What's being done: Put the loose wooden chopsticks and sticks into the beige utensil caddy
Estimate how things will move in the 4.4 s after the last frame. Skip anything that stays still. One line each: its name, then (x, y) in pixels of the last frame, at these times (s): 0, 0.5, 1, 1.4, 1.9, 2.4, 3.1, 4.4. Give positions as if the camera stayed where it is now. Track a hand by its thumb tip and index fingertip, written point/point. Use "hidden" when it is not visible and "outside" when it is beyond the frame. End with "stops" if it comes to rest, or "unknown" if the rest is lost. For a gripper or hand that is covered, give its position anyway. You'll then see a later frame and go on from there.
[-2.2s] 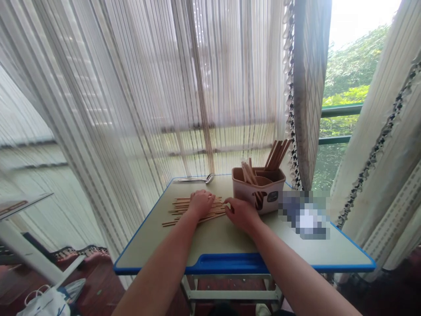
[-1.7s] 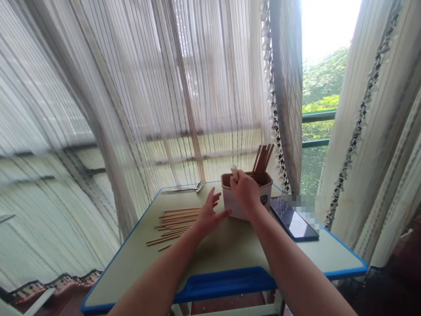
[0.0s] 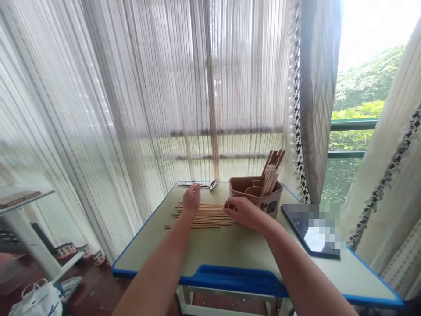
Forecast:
light wooden chopstick: (212, 205) (224, 190) (226, 188) (248, 180) (273, 176) (248, 190) hidden hidden
light wooden chopstick: hidden hidden hidden hidden hidden hidden (225, 189) (262, 185)
left hand: (198, 185)/(201, 190) (206, 187)/(206, 200) (208, 188)/(206, 202) (211, 194)/(208, 201) (212, 198)/(209, 200) (212, 200)/(210, 202) (211, 201)/(209, 202) (208, 202)/(206, 202)
right hand: (226, 210)/(225, 212) (240, 184)/(240, 184) (242, 184)/(241, 180) (269, 179)/(276, 166) (287, 180)/(298, 167) (266, 180)/(267, 165) (241, 186)/(240, 184) (275, 184)/(268, 185)

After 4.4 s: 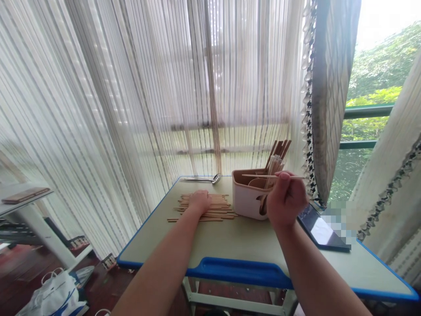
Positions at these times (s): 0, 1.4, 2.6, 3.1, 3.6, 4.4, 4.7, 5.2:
light wooden chopstick: hidden (222, 190) (221, 182) (224, 181) (236, 180) (257, 177) hidden hidden
left hand: (210, 195)/(208, 195) (211, 192)/(212, 191) (210, 186)/(213, 186) (213, 187)/(217, 183) (216, 186)/(220, 178) (212, 184)/(216, 179) (212, 184)/(215, 178) (216, 185)/(219, 178)
right hand: (281, 175)/(273, 176) (231, 196)/(232, 192) (228, 185)/(227, 179) (234, 182)/(232, 177) (256, 181)/(253, 181) (263, 176)/(263, 174) (252, 175)/(259, 169) (229, 190)/(229, 184)

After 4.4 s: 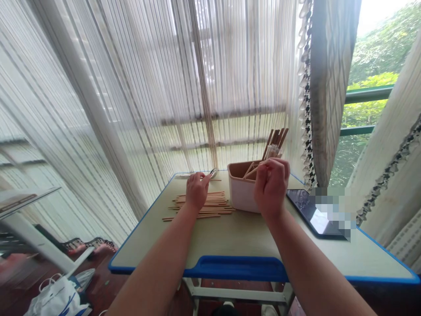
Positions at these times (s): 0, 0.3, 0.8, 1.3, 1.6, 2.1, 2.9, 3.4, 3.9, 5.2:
light wooden chopstick: hidden hidden (216, 180) (220, 180) (214, 165) (217, 167) (224, 168) (233, 164) (272, 162) hidden
left hand: (208, 180)/(211, 174) (208, 179)/(211, 173) (211, 180)/(214, 173) (213, 182)/(216, 175) (196, 174)/(181, 164) (197, 176)/(183, 164) (195, 174)/(196, 172) (202, 176)/(200, 170) (210, 185)/(207, 181) (208, 193)/(209, 194)
right hand: (261, 169)/(260, 166) (249, 168)/(256, 161) (225, 185)/(225, 179) (229, 180)/(230, 180) (242, 170)/(241, 169) (244, 169)/(244, 167) (252, 166)/(250, 163) (266, 166)/(266, 162) (287, 171)/(286, 162) (256, 172)/(256, 167)

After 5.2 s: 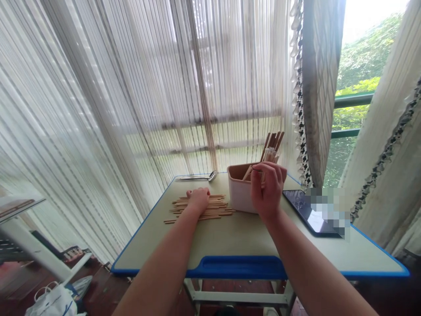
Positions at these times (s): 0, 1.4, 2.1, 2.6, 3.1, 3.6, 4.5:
light wooden chopstick: hidden hidden hidden hidden (207, 178) (221, 177) (247, 172)
left hand: (208, 195)/(209, 197) (212, 181)/(206, 171) (209, 191)/(204, 186) (207, 194)/(207, 196) (208, 181)/(209, 179) (214, 183)/(214, 178) (206, 186)/(208, 175)
right hand: (254, 174)/(254, 169) (288, 169)/(283, 165) (253, 168)/(250, 163) (252, 172)/(250, 161) (236, 180)/(231, 173) (235, 178)/(233, 175) (255, 168)/(254, 165)

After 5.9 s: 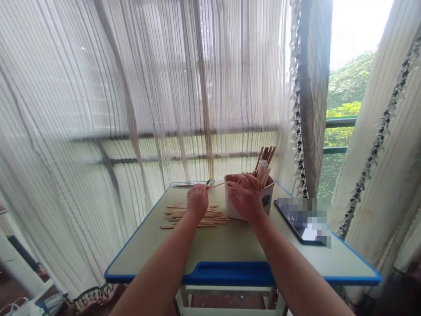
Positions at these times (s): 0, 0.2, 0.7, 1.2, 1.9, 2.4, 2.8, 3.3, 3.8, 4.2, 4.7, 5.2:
light wooden chopstick: (217, 185) (212, 181) (218, 186) (221, 187) (258, 175) (242, 179) hidden hidden hidden hidden hidden hidden
light wooden chopstick: hidden hidden hidden hidden hidden hidden hidden (197, 199) (207, 186) (219, 187) (248, 174) (254, 182)
left hand: (206, 189)/(208, 188) (201, 187)/(203, 186) (207, 190)/(210, 190) (211, 192)/(213, 192) (206, 188)/(203, 182) (207, 198)/(204, 201) (205, 201)/(205, 204) (205, 199)/(206, 198) (205, 190)/(209, 185) (211, 191)/(214, 186) (213, 193)/(207, 177) (210, 200)/(213, 186)
right hand: (232, 188)/(228, 183) (233, 187)/(230, 180) (232, 186)/(231, 184) (235, 185)/(233, 185) (290, 178)/(288, 176) (249, 178)/(246, 172) (252, 181)/(252, 171) (246, 183)/(245, 175) (244, 184)/(241, 177) (231, 188)/(229, 182) (283, 180)/(277, 174) (264, 180)/(261, 175)

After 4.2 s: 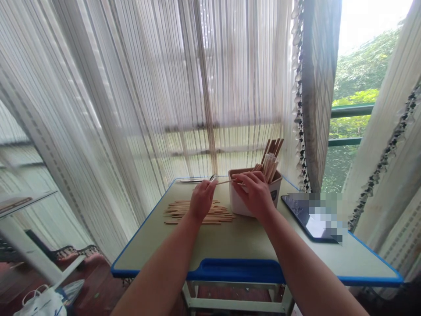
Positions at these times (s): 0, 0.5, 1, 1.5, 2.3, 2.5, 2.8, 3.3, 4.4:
light wooden chopstick: (222, 183) (253, 168) (259, 177) (250, 175) hidden hidden hidden hidden hidden
light wooden chopstick: hidden hidden hidden hidden hidden (201, 200) (204, 196) (204, 188) (221, 184)
left hand: (215, 187)/(218, 182) (216, 189)/(210, 173) (214, 196)/(216, 182) (210, 200)/(209, 202) (211, 200)/(213, 200) (211, 199)/(212, 201) (215, 193)/(216, 194) (210, 186)/(215, 182) (217, 189)/(220, 184)
right hand: (235, 184)/(233, 178) (292, 175)/(285, 169) (271, 175)/(267, 170) (252, 175)/(251, 165) (254, 179)/(254, 173) (255, 178)/(255, 173) (250, 179)/(249, 173) (249, 179)/(247, 175) (245, 180)/(242, 177)

